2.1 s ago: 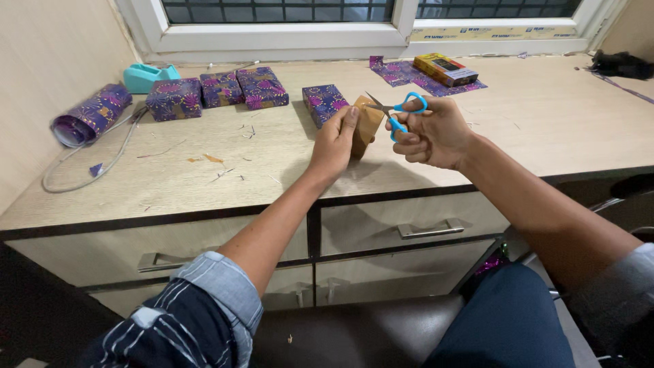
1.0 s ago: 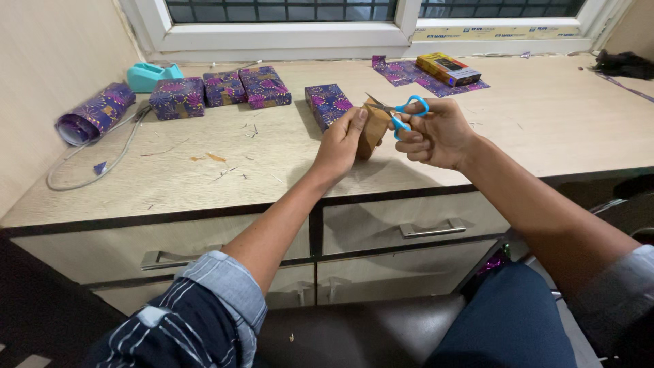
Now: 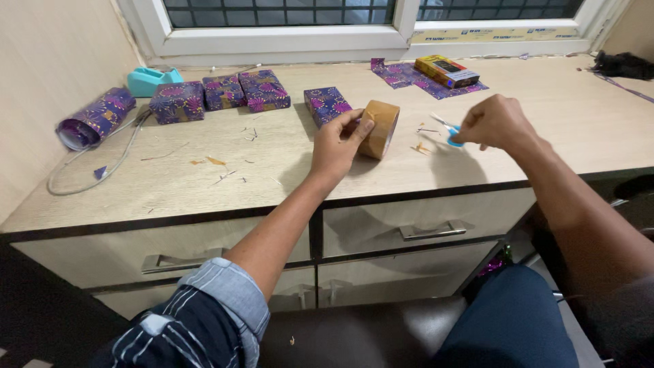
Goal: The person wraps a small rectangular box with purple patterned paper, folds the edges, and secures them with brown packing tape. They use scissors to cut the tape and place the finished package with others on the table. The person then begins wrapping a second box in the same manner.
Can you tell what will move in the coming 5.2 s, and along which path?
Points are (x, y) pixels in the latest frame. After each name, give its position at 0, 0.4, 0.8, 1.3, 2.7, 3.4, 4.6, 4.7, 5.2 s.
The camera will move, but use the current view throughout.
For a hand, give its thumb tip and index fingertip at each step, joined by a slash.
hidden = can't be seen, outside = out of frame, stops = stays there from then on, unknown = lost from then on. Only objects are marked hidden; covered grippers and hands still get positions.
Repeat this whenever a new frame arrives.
blue-handled scissors: (451, 131) (462, 143) stops
brown packing tape roll: (378, 129) (383, 126) (381, 129) (377, 128) (375, 129) (372, 129) (418, 109) (423, 111) (423, 111)
left hand: (374, 120)/(368, 112) (369, 117)/(367, 108) (370, 117)/(361, 109) (362, 118)/(357, 116) (348, 113)/(346, 123) (323, 112)/(327, 120) (328, 106)/(339, 124) (331, 106)/(344, 125) (335, 106)/(346, 117)
right hand: (456, 139)/(466, 134) (433, 119)/(436, 98) (395, 121)/(383, 94) (396, 125)/(380, 98) (390, 127)/(376, 102) (378, 133)/(387, 96) (411, 114)/(434, 99) (383, 129)/(396, 113) (339, 127)/(357, 110)

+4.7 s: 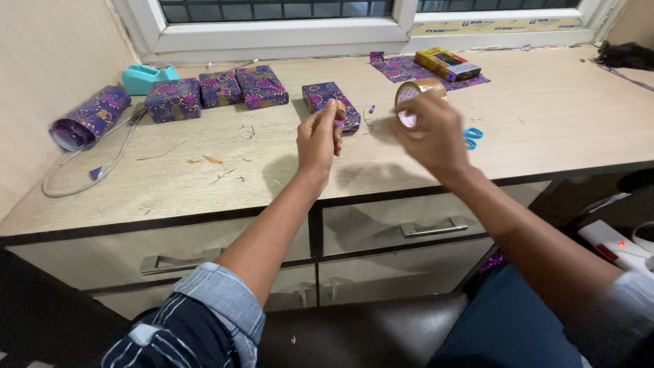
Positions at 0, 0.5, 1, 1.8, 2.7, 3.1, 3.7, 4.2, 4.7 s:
small strip of brown tape: (338, 106) (343, 107) (343, 109) (354, 75) (331, 92) (339, 78) (355, 57) (350, 84) (348, 127)
left hand: (331, 101)/(344, 121) (335, 101)/(346, 113) (330, 104)/(334, 115) (334, 144)/(335, 121) (329, 137)/(324, 131) (328, 134)/(330, 124) (326, 132)/(330, 121) (338, 129)/(331, 120) (340, 129)/(333, 120)
right hand: (384, 124)/(397, 109) (339, 123)/(357, 106) (355, 117)/(359, 111) (358, 138)/(365, 71) (357, 132)/(339, 85) (355, 131)/(350, 72) (354, 129)/(367, 58) (358, 119)/(361, 78) (355, 130)/(366, 122)

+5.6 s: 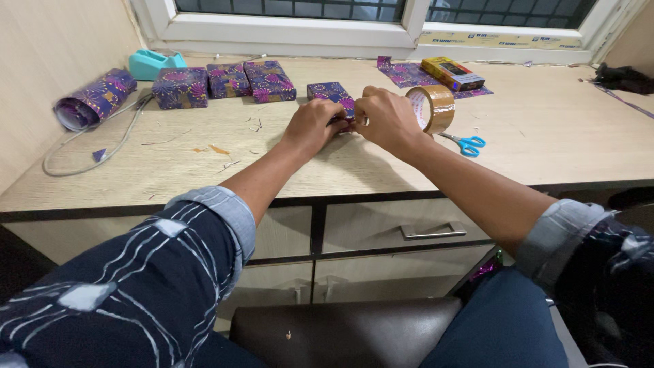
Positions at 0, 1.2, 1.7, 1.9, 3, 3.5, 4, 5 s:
long purple wrapped box: (332, 101) (335, 104) (337, 104) (337, 104) (338, 104) (336, 101) (355, 83) (343, 80)
left hand: (347, 125)/(343, 119) (345, 129)/(338, 115) (352, 126)/(336, 120) (347, 128)/(338, 116) (343, 124)/(342, 111) (302, 103)/(306, 87) (316, 87)/(312, 67) (301, 88)/(298, 73)
right hand: (358, 125)/(362, 121) (352, 125)/(365, 104) (361, 115)/(365, 98) (356, 113)/(357, 106) (365, 107)/(360, 102) (331, 133)/(353, 95) (406, 83)/(394, 89) (382, 93)/(387, 82)

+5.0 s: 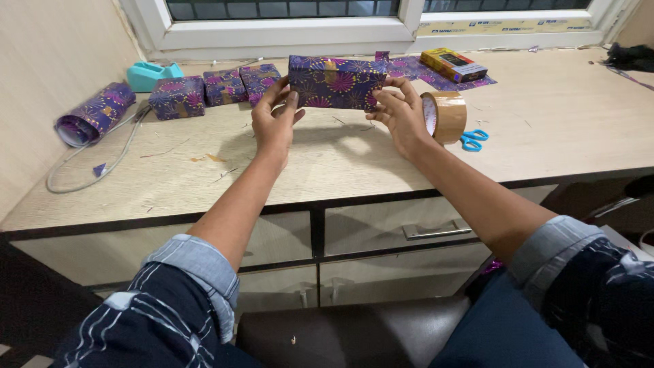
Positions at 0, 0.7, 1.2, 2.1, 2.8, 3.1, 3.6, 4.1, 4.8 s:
long purple wrapped box: (337, 83) (339, 91) (341, 93) (337, 86) (337, 86) (336, 86) (333, 85) (324, 87) (337, 82)
left hand: (294, 94)/(290, 78) (301, 87)/(297, 89) (302, 86)/(299, 89) (297, 94)/(293, 87) (296, 95)/(296, 86) (282, 86)/(292, 78) (295, 86)/(292, 81) (295, 84)/(278, 76) (327, 107)/(310, 60)
right hand: (379, 94)/(383, 82) (382, 83)/(387, 94) (384, 81)/(388, 94) (380, 91)/(381, 84) (381, 96)/(380, 85) (388, 80)/(385, 90) (380, 89)/(384, 90) (357, 118)/(356, 89) (352, 124)/(359, 93)

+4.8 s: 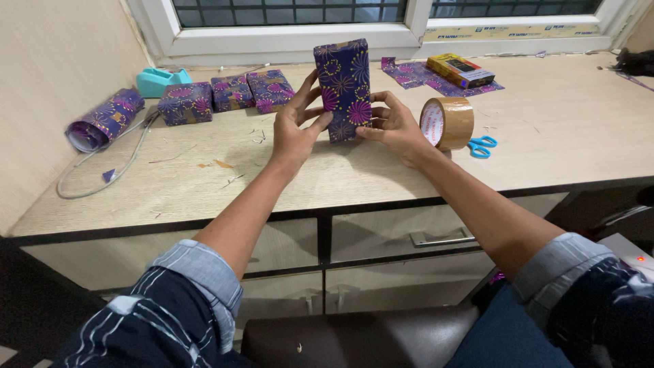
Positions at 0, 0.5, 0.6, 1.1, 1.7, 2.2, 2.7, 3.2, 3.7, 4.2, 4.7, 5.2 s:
long purple wrapped box: (343, 90) (345, 91) (345, 95) (342, 98) (343, 98) (348, 89) (345, 90) (340, 96) (341, 96) (305, 90) (243, 84) (233, 81)
left hand: (333, 114)/(317, 69) (332, 103)/(315, 83) (327, 94)/(329, 99) (308, 95)/(314, 97) (311, 95)/(311, 93) (313, 102)/(302, 91) (309, 105)/(300, 94) (288, 99)/(299, 86) (316, 101)/(298, 89) (309, 117)/(274, 77) (259, 93)/(218, 88) (244, 96)/(217, 91)
right hand: (358, 131)/(365, 101) (368, 120)/(381, 97) (371, 120)/(380, 97) (376, 123)/(374, 101) (383, 99)/(385, 90) (385, 105)/(394, 90) (378, 109)/(389, 96) (391, 96)/(392, 99) (391, 95)/(388, 97) (390, 95)/(378, 98) (388, 94)/(376, 104) (388, 96)/(376, 108)

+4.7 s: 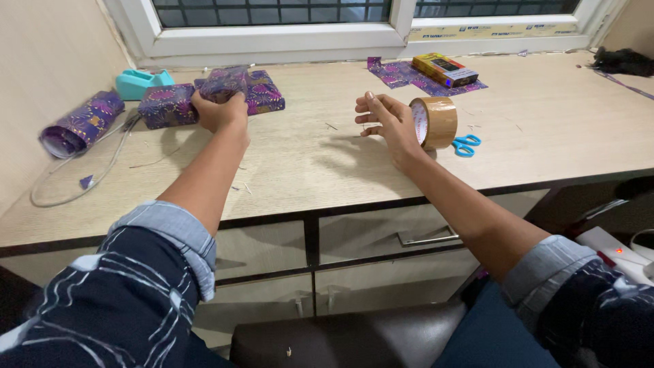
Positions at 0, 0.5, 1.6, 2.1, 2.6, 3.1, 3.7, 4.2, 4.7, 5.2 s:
brown packing tape roll: (433, 123) (433, 123) (433, 123) (433, 123) (433, 123) (433, 123) (433, 123) (433, 123) (433, 123) (420, 120)
long purple wrapped box: (225, 86) (215, 83) (210, 77) stops
purple patterned wrapping paper sheet: (420, 79) (420, 79) (420, 79) (420, 79) (394, 61) (335, 64) (305, 85) (320, 96) (329, 97) (330, 104)
yellow and black printed box: (445, 70) (445, 70) (445, 70) (445, 70) (445, 70) (367, 61) (345, 87) (355, 97) (359, 102) (360, 111)
left hand: (241, 95)/(200, 90) (226, 98)/(198, 94) (305, 121)/(295, 105) (300, 119)/(295, 110) (300, 120)/(295, 109) (299, 120)/(295, 109) (314, 130)/(317, 124) (323, 140)/(331, 135) (285, 130)/(285, 137) (337, 145)/(335, 133)
right hand: (370, 95)/(359, 105) (370, 96)/(359, 108) (346, 99)/(359, 67) (404, 77)/(430, 81) (406, 84)/(420, 70) (355, 82)/(366, 91) (334, 130)/(330, 116) (344, 155)/(332, 148) (336, 144)/(340, 137) (410, 123)/(431, 76)

